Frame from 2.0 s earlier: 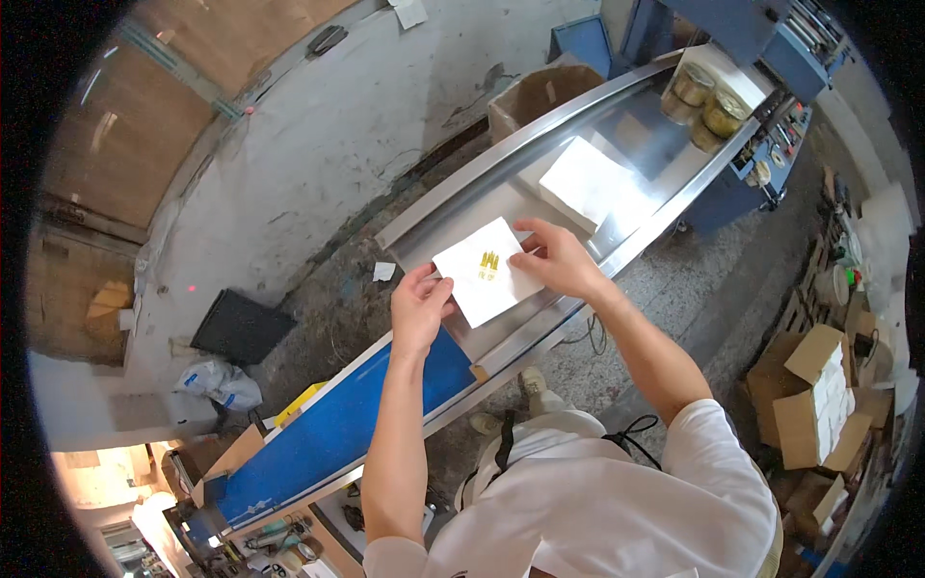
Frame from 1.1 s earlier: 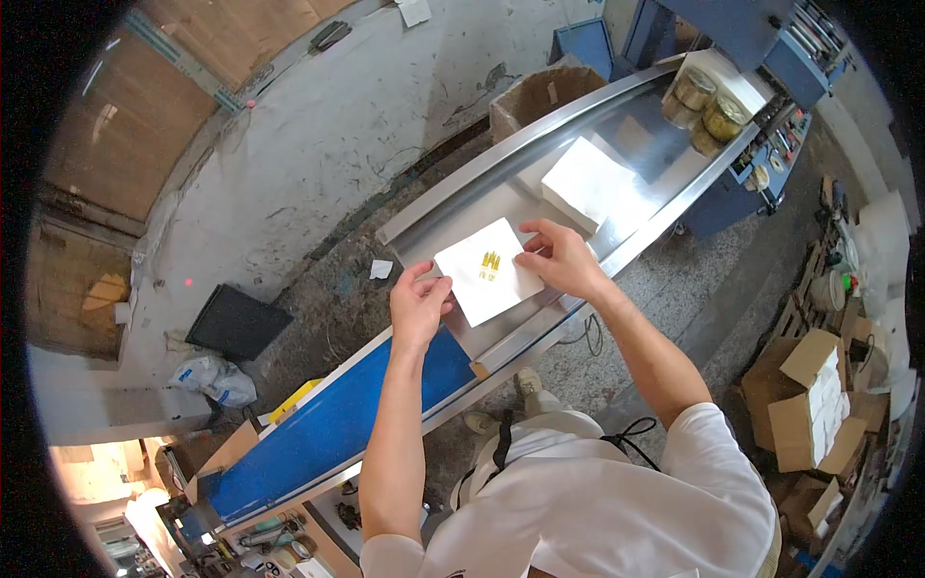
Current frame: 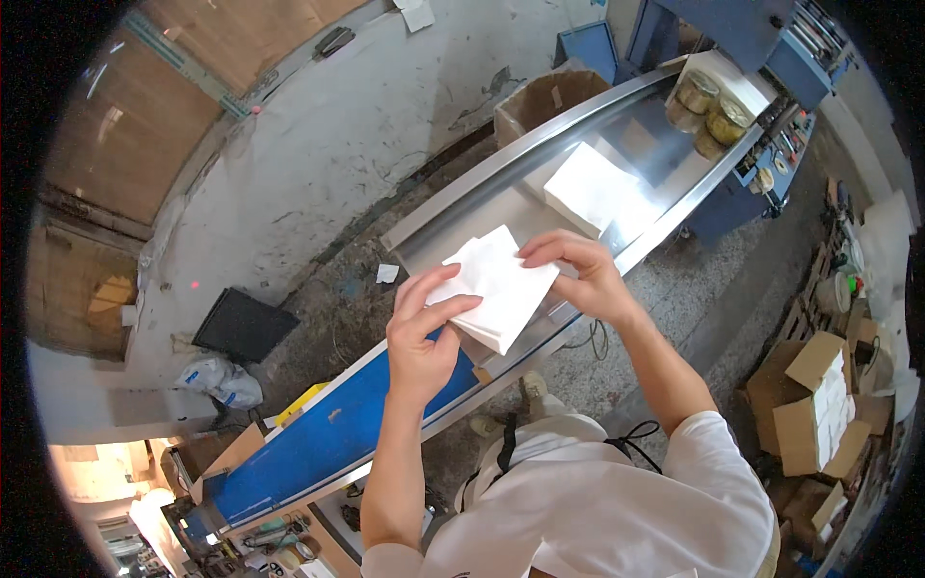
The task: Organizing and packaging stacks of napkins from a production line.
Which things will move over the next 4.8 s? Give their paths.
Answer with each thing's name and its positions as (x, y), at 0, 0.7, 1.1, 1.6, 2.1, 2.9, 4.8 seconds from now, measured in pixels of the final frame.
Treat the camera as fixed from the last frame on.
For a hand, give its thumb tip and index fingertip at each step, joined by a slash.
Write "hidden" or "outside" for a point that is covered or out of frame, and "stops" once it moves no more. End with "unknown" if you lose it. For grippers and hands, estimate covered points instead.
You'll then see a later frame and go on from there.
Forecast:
white napkin stack with gold logo: (494, 293) (490, 302) (494, 310) (496, 314) (489, 320) (483, 320) (480, 298)
left hand: (457, 320)/(481, 299) (472, 326)/(474, 300) (465, 335)/(479, 308) (468, 330)/(480, 305) (479, 333)/(481, 306) (477, 337)/(469, 309) (421, 334)/(424, 306)
right hand: (544, 278)/(534, 265) (537, 293)/(529, 246) (533, 315)/(521, 303) (531, 332)/(515, 299) (518, 353)/(509, 312) (515, 337)/(510, 310) (557, 281)/(540, 266)

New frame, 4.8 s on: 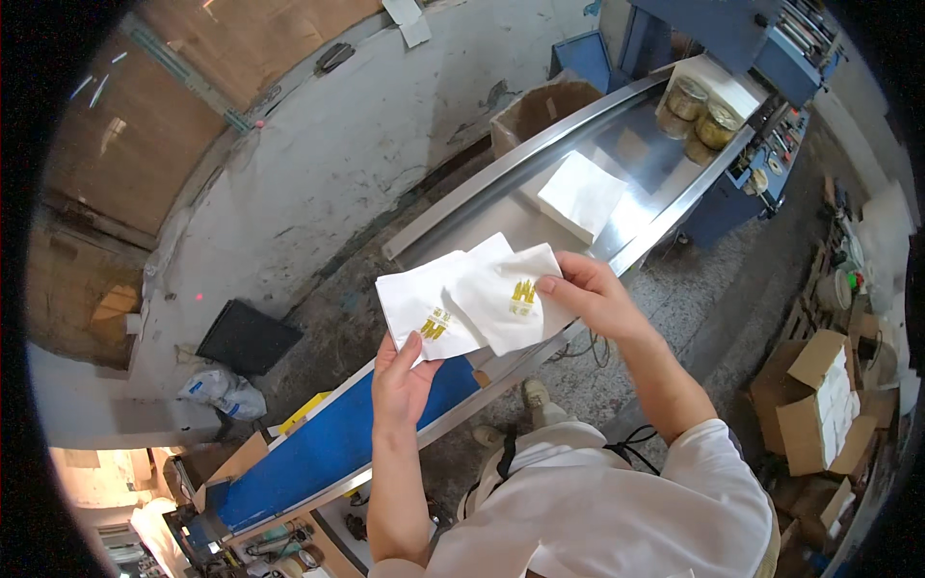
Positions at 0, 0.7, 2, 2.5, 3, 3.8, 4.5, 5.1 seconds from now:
white napkin stack with gold logo: (474, 301) (470, 328) (483, 278) (478, 269) (483, 281) (490, 283) (484, 284) (482, 290)
left hand: (419, 336)/(421, 310) (458, 342)/(456, 312) (484, 293)/(471, 271) (468, 279)/(459, 263) (454, 276)/(451, 266) (465, 307)/(438, 293) (467, 300)/(464, 314) (449, 275)/(465, 276)
right hand: (547, 282)/(532, 269) (519, 335)/(498, 325) (505, 282)/(504, 231) (506, 266)/(502, 227) (516, 258)/(519, 237) (526, 261)/(531, 244) (515, 270)/(521, 267) (499, 254)/(509, 253)

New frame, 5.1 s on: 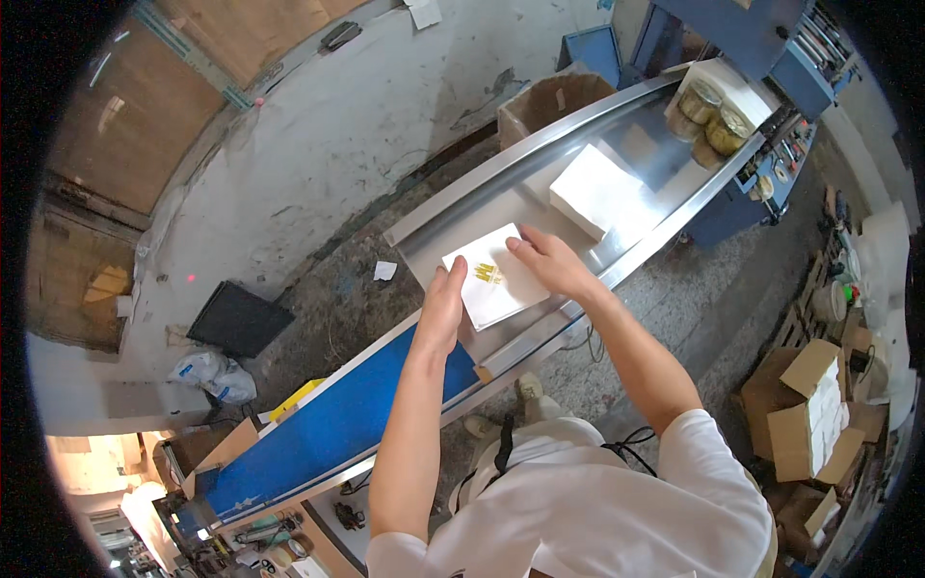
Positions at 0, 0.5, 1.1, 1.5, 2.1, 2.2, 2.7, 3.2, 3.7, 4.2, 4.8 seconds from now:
white napkin stack with gold logo: (494, 276) (468, 294) (406, 352) (448, 369) (484, 378) (487, 379) (463, 430) (386, 532) outside outside (314, 572)
left hand: (462, 259)/(477, 262) (432, 308)/(408, 316) (396, 358)/(415, 341) (430, 377)/(418, 356) (477, 414)/(428, 368) (475, 411)/(428, 366) (421, 441)/(468, 396) (412, 511)/(447, 453) (395, 543)/(428, 498) (388, 533)/(421, 501) (369, 523)/(402, 499)
right hand: (516, 240)/(523, 240) (487, 269)/(496, 253) (478, 282)/(468, 289) (470, 361)/(455, 317) (525, 390)/(502, 309) (522, 384)/(499, 311) (500, 409)/(491, 351) (451, 495)/(434, 474) (411, 537)/(411, 523) (378, 538)/(372, 521) (361, 521)/(364, 495)

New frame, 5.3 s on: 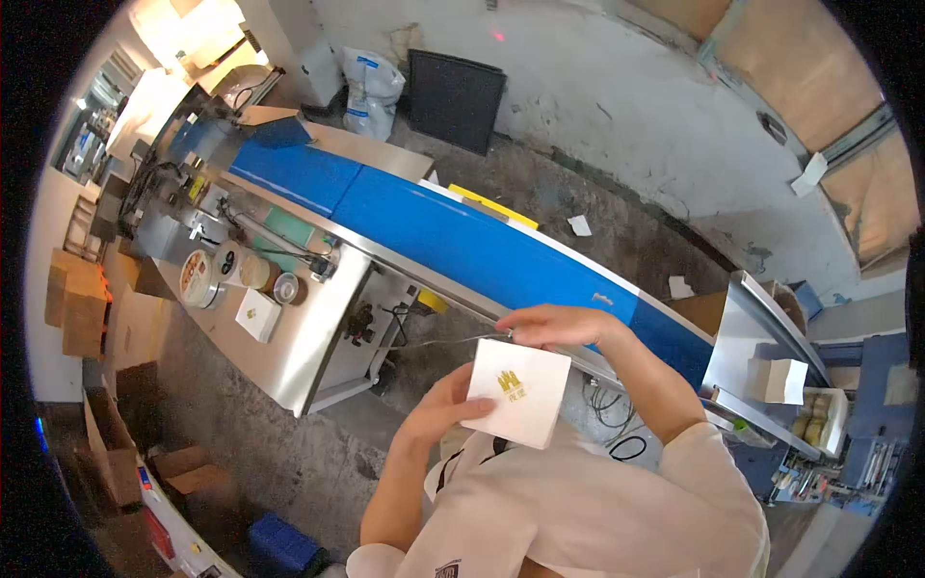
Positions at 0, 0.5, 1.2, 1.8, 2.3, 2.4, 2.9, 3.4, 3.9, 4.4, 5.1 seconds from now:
white napkin stack with gold logo: (516, 393) (239, 358) (261, 151) (205, 147) (205, 147) (205, 147) hidden hidden hidden hidden hidden
plain white napkin stack: (781, 381) (781, 381) (781, 381) (781, 381) (781, 381) (781, 381) (781, 381) (782, 372) (731, 343) (553, 378) (283, 146)
left hand: (497, 405)/(499, 366) (355, 362)/(355, 322) (350, 409)/(341, 408) (368, 419)/(366, 419) (400, 426)/(400, 412) (419, 418)/(423, 410) (577, 380)/(571, 382) (716, 332)/(698, 328) (700, 335)/(695, 328) (529, 368)/(528, 337) (346, 384)/(341, 382)
right hand: (517, 337)/(505, 328) (389, 332)/(400, 287) (305, 161)/(322, 161) (323, 174)/(326, 180) (476, 295)/(475, 295) (553, 332)/(547, 330) (775, 421)/(773, 413) (782, 378)/(775, 377) (732, 355)/(725, 345) (585, 363)/(576, 315) (321, 146)/(330, 146)

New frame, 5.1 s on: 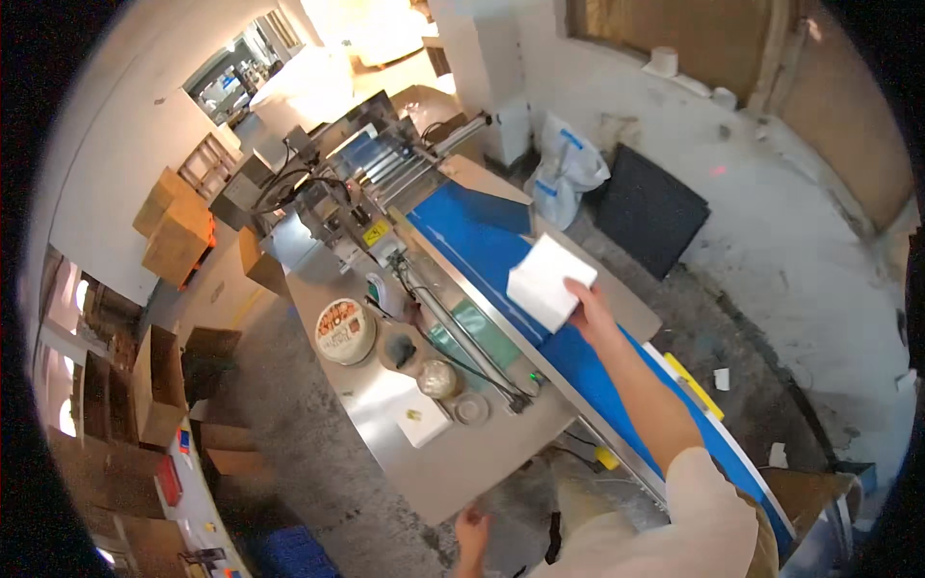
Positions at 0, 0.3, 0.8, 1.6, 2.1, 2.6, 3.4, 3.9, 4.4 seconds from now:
plain white napkin stack: (551, 283) (464, 217) (445, 216) stops
left hand: (493, 511)/(485, 504) (477, 493)/(439, 489) (496, 495)/(442, 492) (556, 535)/(549, 525) outside outside unknown
right hand: (573, 281)/(573, 275) (479, 218)/(489, 218) (469, 215)/(483, 220) (749, 557)/(745, 552) outside unknown

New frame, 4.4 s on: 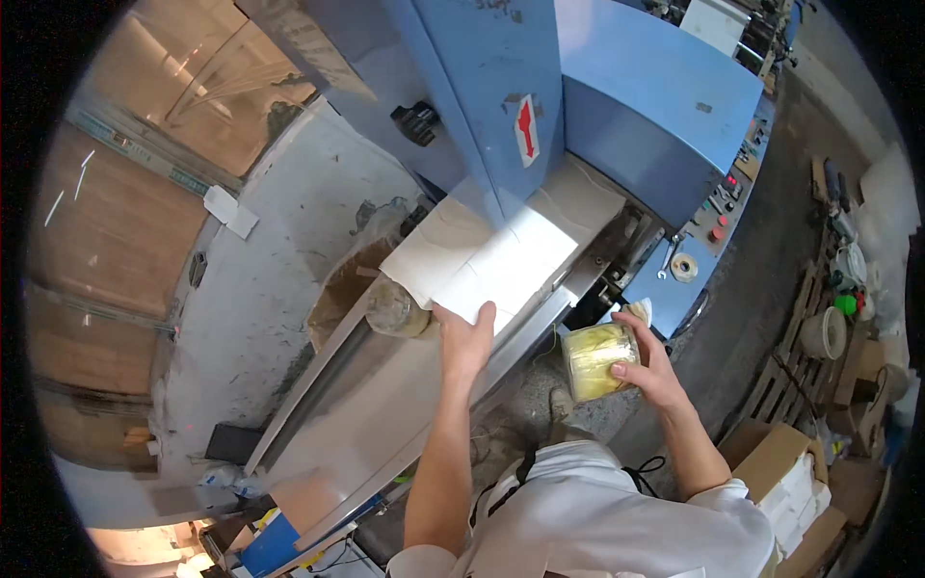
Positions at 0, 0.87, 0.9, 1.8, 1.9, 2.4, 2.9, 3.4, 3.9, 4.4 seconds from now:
plain white napkin stack: (470, 296) (370, 426) (372, 426) (308, 462) (313, 465) (405, 479) (401, 548) outside outside (240, 572)
jar with yellow contents: (600, 360) (470, 331) stops
left hand: (492, 303)/(446, 293) (364, 438)/(348, 417) (368, 439)/(351, 417) (345, 489)/(305, 441) (341, 492)/(313, 443) (368, 491)/(384, 460) (394, 566)/(394, 541) outside outside outside
right hand: (617, 369)/(619, 315) (452, 369)/(434, 322) (456, 365)/(438, 322) (338, 502)/(316, 437) (343, 503)/(316, 448) (381, 429)/(388, 397) (382, 550)/(387, 502) outside (265, 575)/(263, 561) (238, 568)/(240, 560)

